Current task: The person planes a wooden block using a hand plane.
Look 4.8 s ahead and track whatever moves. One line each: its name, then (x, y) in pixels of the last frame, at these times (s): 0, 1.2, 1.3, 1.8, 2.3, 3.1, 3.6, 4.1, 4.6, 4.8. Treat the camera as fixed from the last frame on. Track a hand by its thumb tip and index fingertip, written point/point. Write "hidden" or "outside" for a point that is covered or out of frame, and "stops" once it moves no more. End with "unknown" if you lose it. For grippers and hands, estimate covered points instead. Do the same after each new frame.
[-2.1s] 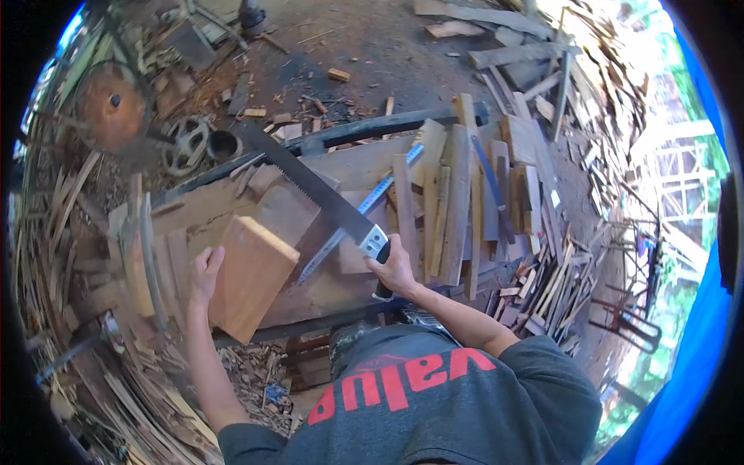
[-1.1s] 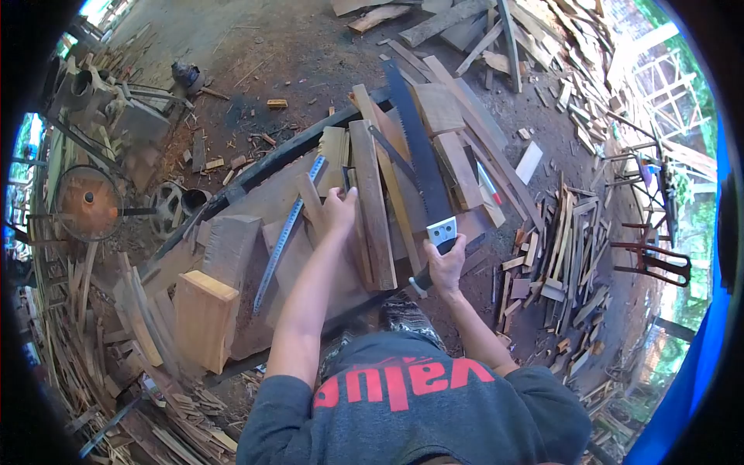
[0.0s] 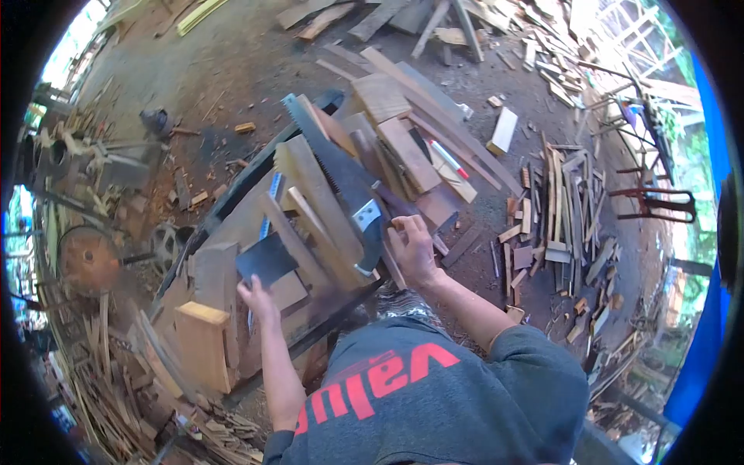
dark sandpaper sheet: (266, 260) (343, 164) stops
sandpaper-wrapped sanding block: hidden (420, 140) (397, 169) (279, 278) (205, 310) (207, 315) (191, 309) (174, 299) (164, 296) (204, 313)
left hand: (255, 275)/(249, 275) (359, 191)/(339, 187) (367, 189)/(358, 183) (250, 283)/(246, 272) (182, 324)/(173, 323) stops
right hand: (392, 233)/(396, 223) (421, 145)/(423, 137) (402, 166)/(398, 158) (278, 286)/(279, 262) (201, 312)/(205, 297) (208, 325)/(205, 307) (194, 318)/(195, 303) (176, 308)/(179, 295) (170, 306)/(173, 292) (203, 321)/(202, 304)

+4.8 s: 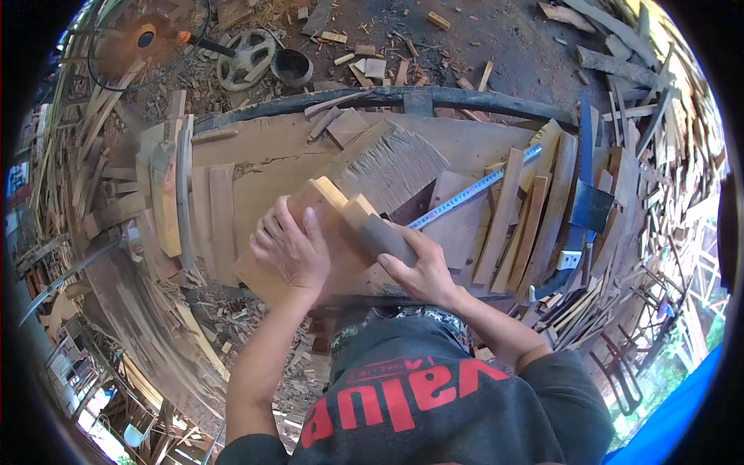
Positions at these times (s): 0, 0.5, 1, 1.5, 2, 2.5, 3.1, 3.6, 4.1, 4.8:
reddish wooden block: (316, 242) (315, 244) (317, 238) (317, 242) (317, 247) (316, 252) (318, 248) (303, 255) (310, 246) (322, 247)
sandpaper-wrapped sanding block: (379, 234) (367, 221) (322, 170) (295, 147) (311, 151) (469, 287) (402, 261) (385, 238) (286, 271) (231, 285)
left hand: (310, 210)/(282, 196) (314, 210)/(283, 194) (312, 212)/(281, 198) (313, 212)/(279, 198) (311, 211)/(279, 196) (368, 237)/(362, 219) (322, 228)/(289, 205) (307, 225)/(284, 205) (281, 308)/(262, 296) (289, 310)/(273, 293)
right hand: (375, 248)/(378, 215) (370, 246)/(374, 214) (323, 192)/(329, 160) (308, 176)/(315, 145) (314, 173)/(324, 153) (471, 303)/(473, 279) (406, 276)/(410, 243) (384, 259)/(389, 225) (308, 291)/(282, 268) (247, 294)/(221, 279)

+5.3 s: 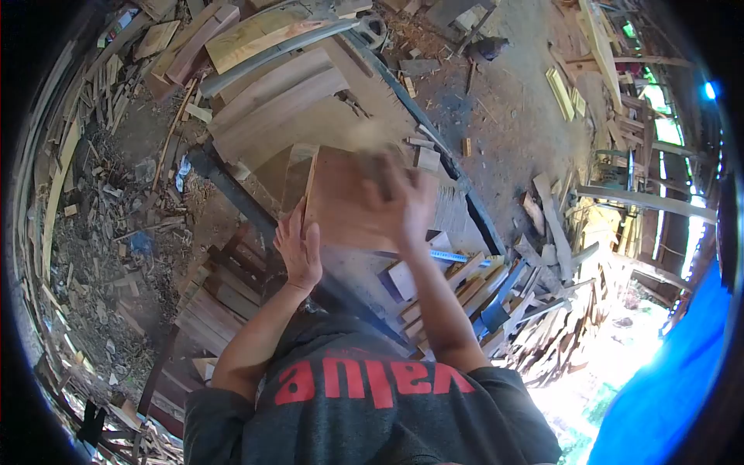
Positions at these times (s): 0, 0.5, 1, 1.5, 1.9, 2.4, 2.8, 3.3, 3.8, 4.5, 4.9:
reddish wooden block: (366, 200) (366, 195) (381, 222) (372, 198) (360, 186) (363, 185) (365, 185) (365, 185) (358, 187) (354, 194) (354, 196)
sandpaper-wrapped sanding block: (381, 169) (481, 283) (462, 302) (438, 312) (430, 301) (434, 287) (430, 297) (426, 309) (425, 264) (428, 251) (431, 249)
left hand: (316, 225)/(300, 201) (359, 231)/(348, 222) (385, 217)/(374, 202) (421, 183)/(395, 178) (418, 163)/(391, 155) (556, 331)/(560, 320) (558, 376)/(562, 364) (460, 250)/(467, 217) (419, 205)/(418, 170) (419, 195)/(423, 164) (417, 195)/(422, 164)
right hand: (373, 185)/(388, 153) (483, 286)/(477, 280) (469, 310)/(451, 301) (448, 319)/(435, 309) (438, 306)/(425, 297) (440, 291)/(427, 286) (440, 306)/(430, 299) (435, 313)/(423, 306) (430, 268)/(418, 261) (429, 257)/(429, 243) (432, 250)/(429, 237)

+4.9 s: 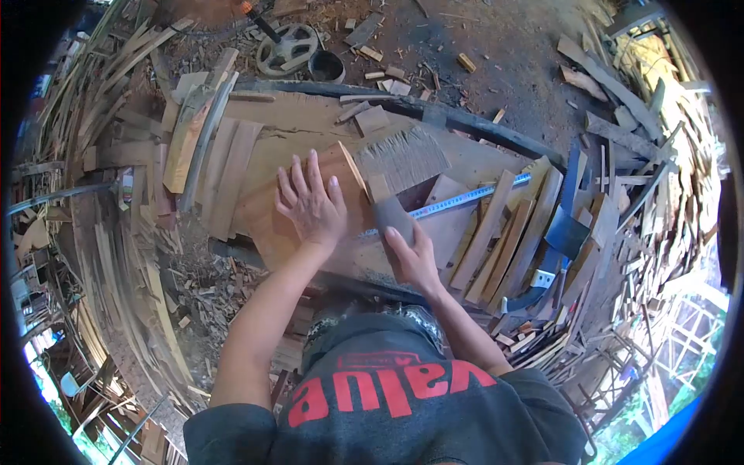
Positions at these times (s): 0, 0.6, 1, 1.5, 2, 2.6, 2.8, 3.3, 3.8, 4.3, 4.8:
sandpaper-wrapped sanding block: (392, 217) (358, 138) (360, 147) (353, 128) (360, 148) (383, 203) (344, 120) (355, 136) (363, 155) (454, 287) (459, 286)
left hand: (332, 179)/(310, 152) (333, 182)/(311, 152) (333, 180)/(312, 152) (333, 180)/(313, 152) (341, 179)/(313, 151) (341, 183)/(312, 154) (338, 180)/(310, 153) (343, 180)/(312, 153) (342, 179)/(313, 153) (379, 211)/(371, 193) (381, 236)/(389, 226)
right hand: (384, 221)/(390, 203) (355, 151)/(364, 140) (359, 159)/(369, 149) (353, 150)/(367, 135) (357, 161)/(371, 141) (377, 220)/(391, 194) (342, 140)/(360, 118) (352, 153)/(365, 135) (362, 172)/(373, 151) (452, 304)/(461, 280) (459, 301)/(464, 284)

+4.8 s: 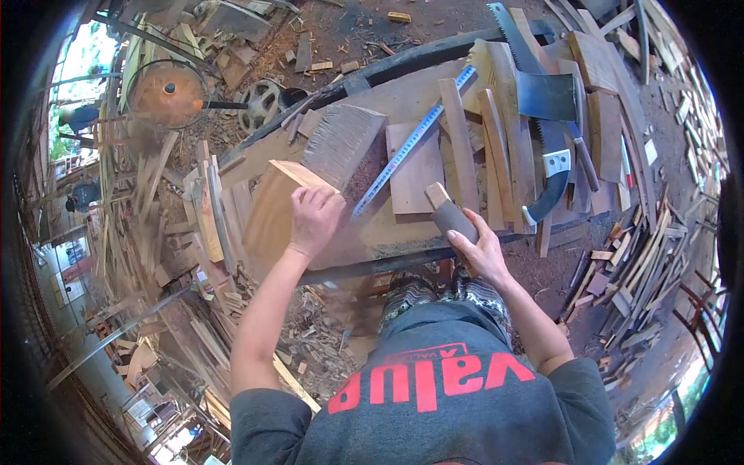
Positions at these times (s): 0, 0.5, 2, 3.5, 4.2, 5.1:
reddish wooden block: (288, 212) (290, 211) (262, 217) (265, 224) stops
sandpaper-wrapped sanding block: (451, 219) (435, 211) (297, 163) (291, 158) (275, 148) (276, 148)
left hand: (342, 212)/(342, 199) (285, 158)/(275, 165) (272, 173)/(265, 169) stops
right hand: (451, 234)/(464, 214) (435, 220)/(442, 208) (293, 172)/(306, 159) (288, 170)/(302, 157) (273, 154)/(292, 149) (276, 156)/(295, 149)

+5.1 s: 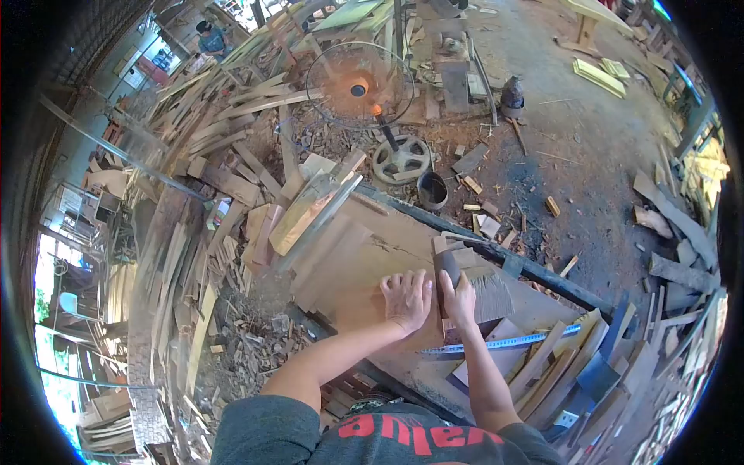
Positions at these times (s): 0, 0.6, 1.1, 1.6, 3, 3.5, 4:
reddish wooden block: (386, 314) (386, 315) (401, 308) (408, 308) (409, 319) (397, 317) (401, 319)
sandpaper-wrapped sanding block: (446, 269) (457, 320) (456, 334) (451, 307) (482, 404) (477, 408) (483, 401)
left hand: (428, 285)/(422, 273) (428, 284)/(423, 273) (430, 283)/(427, 271) (427, 287)/(423, 271) (439, 296)/(426, 268) (435, 277)/(426, 268) (423, 293)/(412, 268)
right hand: (444, 278)/(454, 283) (451, 331)/(458, 320) (454, 336)/(461, 330) (448, 318)/(456, 316) (480, 416)/(488, 402) (475, 423)/(485, 405) (483, 409)/(490, 401)

